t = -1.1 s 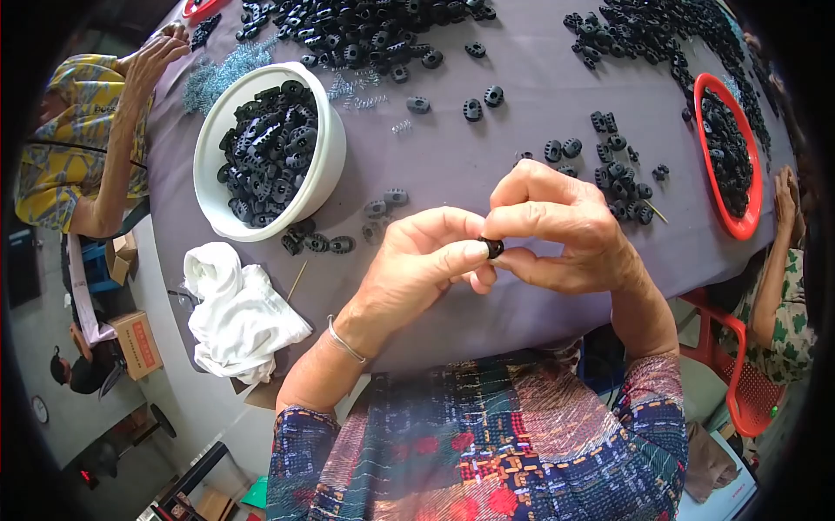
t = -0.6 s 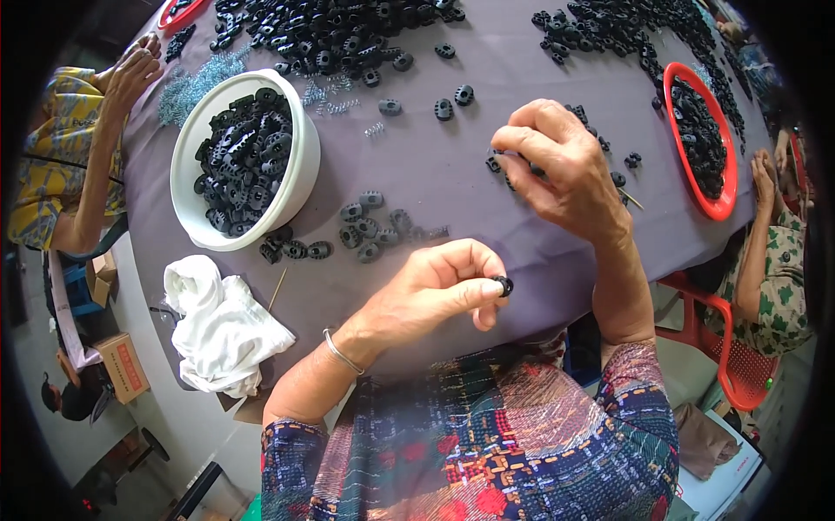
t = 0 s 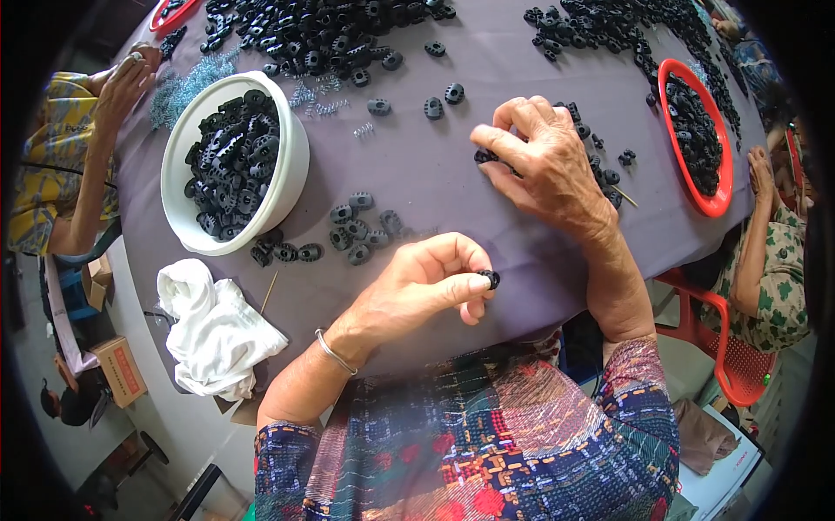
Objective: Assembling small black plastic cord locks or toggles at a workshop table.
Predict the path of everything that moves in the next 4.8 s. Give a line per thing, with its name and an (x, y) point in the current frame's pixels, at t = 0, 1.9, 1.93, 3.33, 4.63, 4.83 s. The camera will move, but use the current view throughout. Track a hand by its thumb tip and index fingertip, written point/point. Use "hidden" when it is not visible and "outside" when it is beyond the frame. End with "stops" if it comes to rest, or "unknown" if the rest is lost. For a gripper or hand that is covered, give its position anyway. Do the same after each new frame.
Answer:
black cord lock body: hidden (452, 229) (452, 229) (447, 224) (440, 218) (438, 214)
small black cord lock plunger: (484, 156) (463, 226) (463, 226) (458, 219) (452, 211) (450, 209)
right hand: (496, 158)/(492, 152) (472, 228)/(467, 214) (473, 226)/(467, 213) (470, 218)/(467, 211) (463, 210)/(459, 207) (464, 209)/(455, 196)

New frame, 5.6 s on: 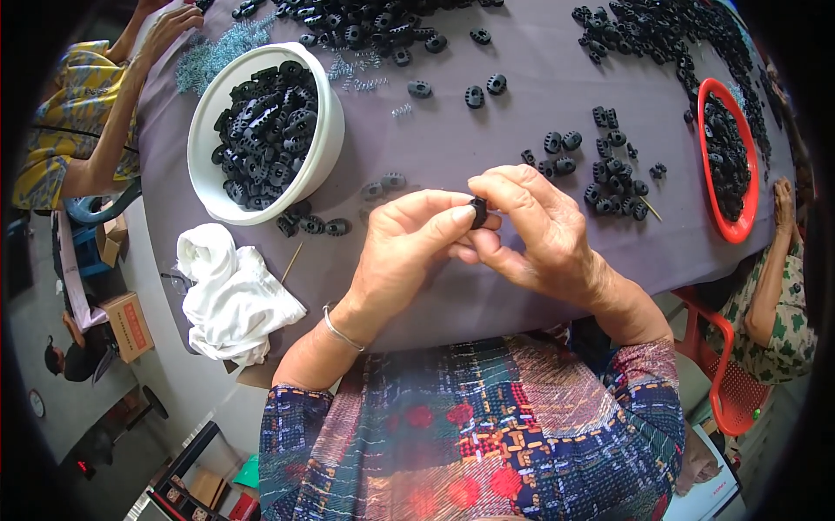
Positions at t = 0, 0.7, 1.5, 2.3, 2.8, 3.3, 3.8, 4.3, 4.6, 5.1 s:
black cord lock body: (478, 215) (474, 207) (484, 217) (479, 222) (429, 191) (243, 123) hidden hidden hidden hidden
black cord lock body: (545, 169) (545, 169) (545, 169) (545, 169) (545, 169) (543, 171) (511, 181) (488, 219) (439, 183) (305, 210)
left hand: (459, 210)/(480, 205) (463, 207)/(475, 205) (464, 214)/(476, 219) (462, 216)/(478, 223) (423, 205)/(424, 184) (237, 136)/(222, 123) (483, 219)/(475, 178) (470, 213)/(482, 201) (419, 182)/(437, 167) (293, 222)/(299, 172)
right hand: (480, 231)/(481, 180) (469, 224)/(476, 184) (471, 231)/(493, 200) (468, 236)/(488, 209) (576, 111)/(576, 99) (542, 148)/(551, 123) (498, 193)/(523, 165) (478, 220)/(493, 193) (507, 190)/(512, 165) (482, 201)/(476, 186)

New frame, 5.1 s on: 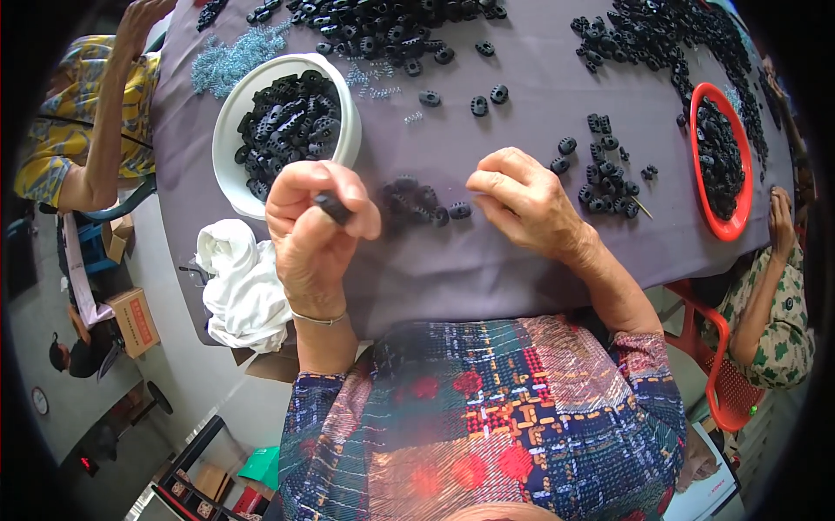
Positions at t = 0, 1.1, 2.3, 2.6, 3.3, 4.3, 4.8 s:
black cord lock body: (333, 207) (457, 205) hidden hidden (425, 173) (458, 194) (459, 201)
small metal coil spring: (414, 117) (470, 137) (459, 184) (459, 182) (468, 172) (467, 182) hidden
left hand: (322, 217)/(327, 174) (450, 201)/(453, 182) (453, 195)/(448, 185) (449, 195)/(443, 190) (419, 176)/(432, 155) (443, 198)/(447, 186) (444, 201)/(451, 188)
right hand: (484, 200)/(478, 187) (482, 144)/(486, 132) (471, 191)/(465, 182) (470, 187)/(464, 182) (480, 172)/(478, 168) (480, 192)/(476, 180) (478, 197)/(465, 183)

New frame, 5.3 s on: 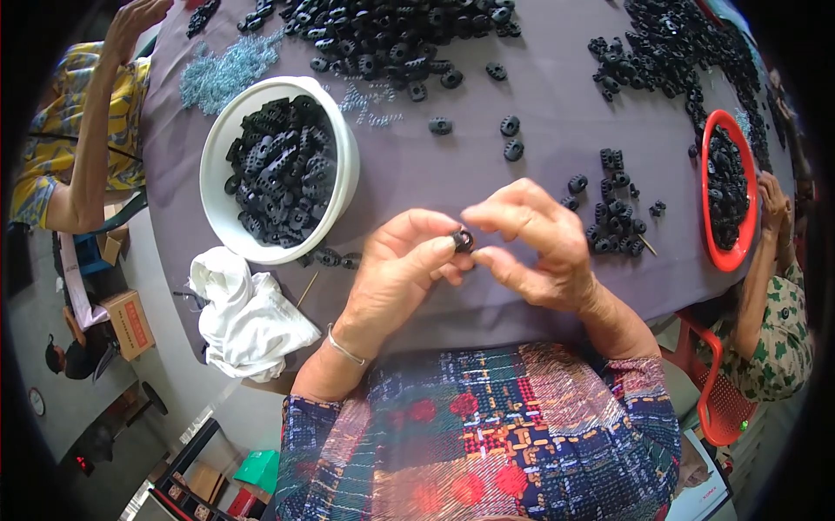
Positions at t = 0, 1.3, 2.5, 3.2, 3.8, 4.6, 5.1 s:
black cord lock body: (462, 241) (483, 313) (502, 309) (503, 322) (503, 311) (506, 298) (503, 294)
small black cord lock plunger: hidden hidden (534, 204) (534, 204) (534, 204) (542, 189) hidden
left hand: (441, 243)/(449, 224) (474, 313)/(480, 306) (492, 316)/(497, 309) (498, 329)/(497, 322) (498, 318)/(500, 314) (498, 302)/(503, 294) (493, 299)/(500, 293)
right hand: (480, 253)/(467, 212) (473, 240)/(471, 230) (644, 164)/(647, 149) (561, 198)/(574, 164) (574, 167)/(577, 147) (540, 192)/(543, 186) (500, 199)/(501, 192)

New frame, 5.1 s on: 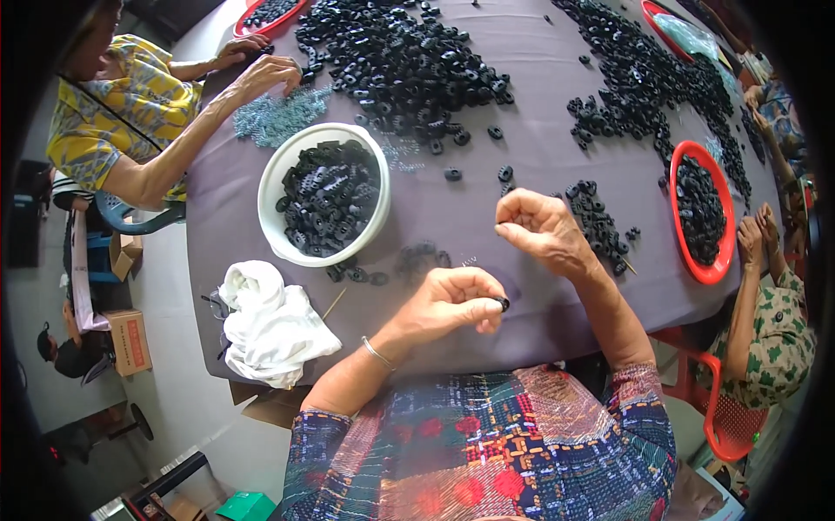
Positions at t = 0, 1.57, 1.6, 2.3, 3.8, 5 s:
black cord lock body: (502, 303) (485, 268) (486, 268) (477, 266) (469, 270) (475, 265)
left hand: (494, 307)/(500, 304) (479, 273)/(485, 266) (480, 273)/(485, 266) (476, 273)/(477, 261) (467, 277)/(467, 264) (472, 272)/(473, 260)
right hand: (498, 229)/(499, 224) (500, 259)/(497, 253) (500, 259)/(496, 253) (499, 261)/(492, 253) (492, 262)/(487, 256) (497, 258)/(493, 251)

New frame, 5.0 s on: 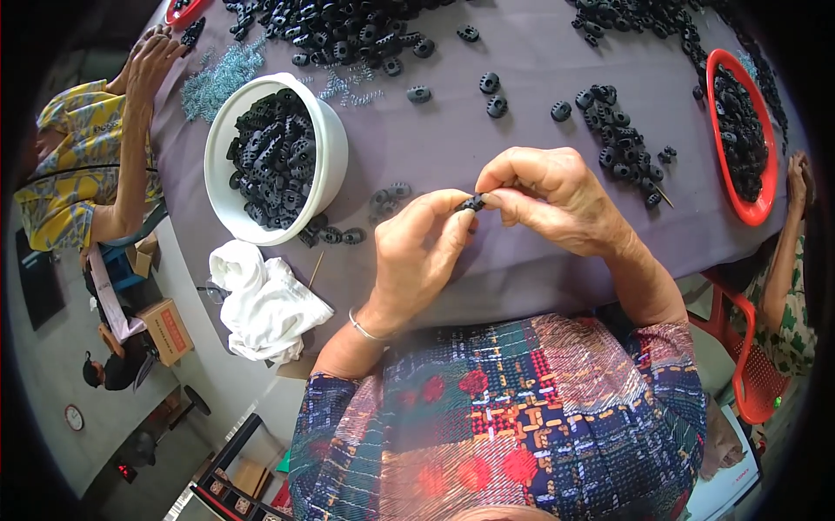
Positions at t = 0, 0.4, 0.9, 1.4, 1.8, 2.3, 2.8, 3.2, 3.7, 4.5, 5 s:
black cord lock body: (468, 204) (464, 203) (462, 189) (472, 200) (473, 208) (475, 220) (473, 220) (474, 210) (288, 172) hidden hidden
small black cord lock plunger: (479, 201) (473, 200) (469, 176) (474, 187) hidden hidden hidden hidden hidden hidden hidden
black cord lock body: hidden hidden hidden hidden hidden hidden hidden hidden (460, 217) (464, 210) (470, 190)
small metal coil spring: hidden hidden hidden hidden hidden (462, 198) (462, 198) (462, 198) (462, 198) (462, 198) (511, 117)
left hand: (465, 214)/(465, 198) (462, 210)/(460, 193) (446, 194)/(461, 183) (449, 202)/(469, 193) (459, 211)/(466, 203) (463, 222)/(471, 215) (455, 215)/(471, 212) (462, 210)/(473, 207) (295, 189)/(278, 175) (458, 217)/(455, 198) (469, 197)/(462, 180)
right hand: (492, 195)/(487, 188) (488, 193)/(484, 186) (479, 217)/(480, 167) (477, 220)/(485, 179) (483, 224)/(492, 197) (482, 227)/(483, 193) (480, 227)/(486, 202) (481, 218)/(486, 190) (489, 223)/(469, 184) (487, 182)/(493, 173) (517, 126)/(515, 107)

